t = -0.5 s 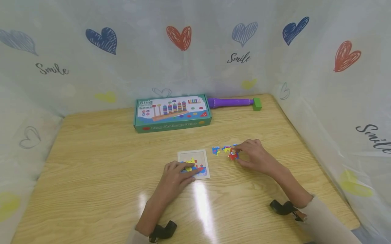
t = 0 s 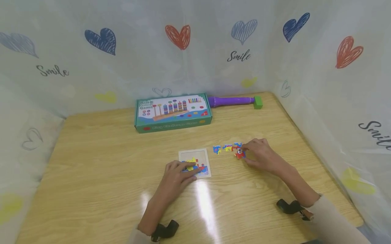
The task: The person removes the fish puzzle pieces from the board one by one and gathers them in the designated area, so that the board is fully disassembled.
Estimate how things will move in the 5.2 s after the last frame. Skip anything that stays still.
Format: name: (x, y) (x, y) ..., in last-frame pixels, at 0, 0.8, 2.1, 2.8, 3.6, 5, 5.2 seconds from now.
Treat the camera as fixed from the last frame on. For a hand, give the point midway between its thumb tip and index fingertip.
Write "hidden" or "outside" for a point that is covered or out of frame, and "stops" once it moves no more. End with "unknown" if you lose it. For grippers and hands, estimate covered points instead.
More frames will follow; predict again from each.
right hand: (243, 156) (243, 157) (213, 161) (194, 162) (195, 163) (196, 161) (198, 157)

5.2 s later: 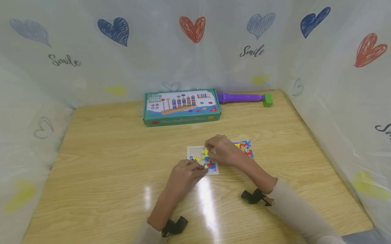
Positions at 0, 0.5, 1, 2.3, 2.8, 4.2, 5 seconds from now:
yellow fish-body puzzle piece: (206, 154) (217, 154) (228, 155) (237, 154) stops
right hand: (206, 153) (219, 153) (230, 153) (239, 153) (238, 152) (197, 161) (197, 159)

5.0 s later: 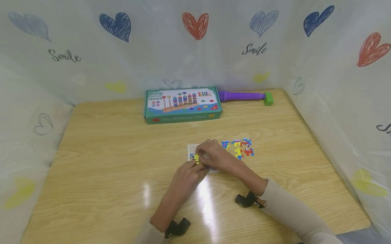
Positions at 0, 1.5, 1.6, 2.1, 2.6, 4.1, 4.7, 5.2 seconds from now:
yellow and blue fish-eye puzzle piece: (195, 158) (219, 152) (220, 152) (225, 153) (226, 154) hidden hidden hidden
right hand: (198, 157) (223, 152) (224, 152) (229, 154) (231, 155) (213, 163) (210, 163) (209, 153)

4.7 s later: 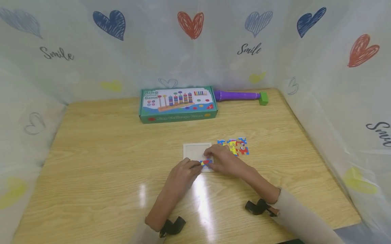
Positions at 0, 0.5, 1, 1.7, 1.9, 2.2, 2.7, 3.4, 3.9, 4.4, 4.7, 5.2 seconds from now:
red and blue corner puzzle piece: (208, 162) (206, 157) (206, 157) (208, 156) (211, 156) (216, 156) (225, 158) (238, 159) (243, 160) (246, 160) stops
right hand: (205, 162) (204, 152) (205, 159) (208, 158) (212, 157) (217, 158) (226, 159) (238, 161) (245, 163) stops

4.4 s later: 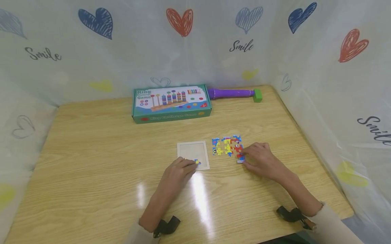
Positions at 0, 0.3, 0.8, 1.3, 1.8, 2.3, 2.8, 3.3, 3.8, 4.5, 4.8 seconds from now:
left hand: (194, 170) (194, 170) (194, 170) (194, 170) (194, 170) (191, 170) (180, 168) (181, 170) stops
right hand: (242, 160) (243, 160) (242, 160) (240, 160) (230, 159) (220, 160) (210, 160) (199, 162) (196, 164) stops

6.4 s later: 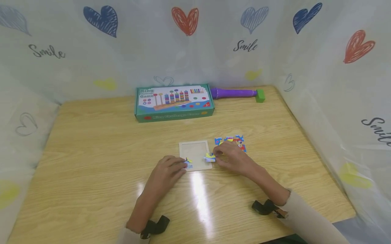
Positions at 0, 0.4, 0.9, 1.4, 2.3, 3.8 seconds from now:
light blue and yellow edge puzzle piece: (210, 158) (215, 158) (220, 158) (224, 158) (230, 159) (232, 159)
right hand: (216, 159) (221, 158) (225, 159) (229, 159) (235, 160) (231, 160)

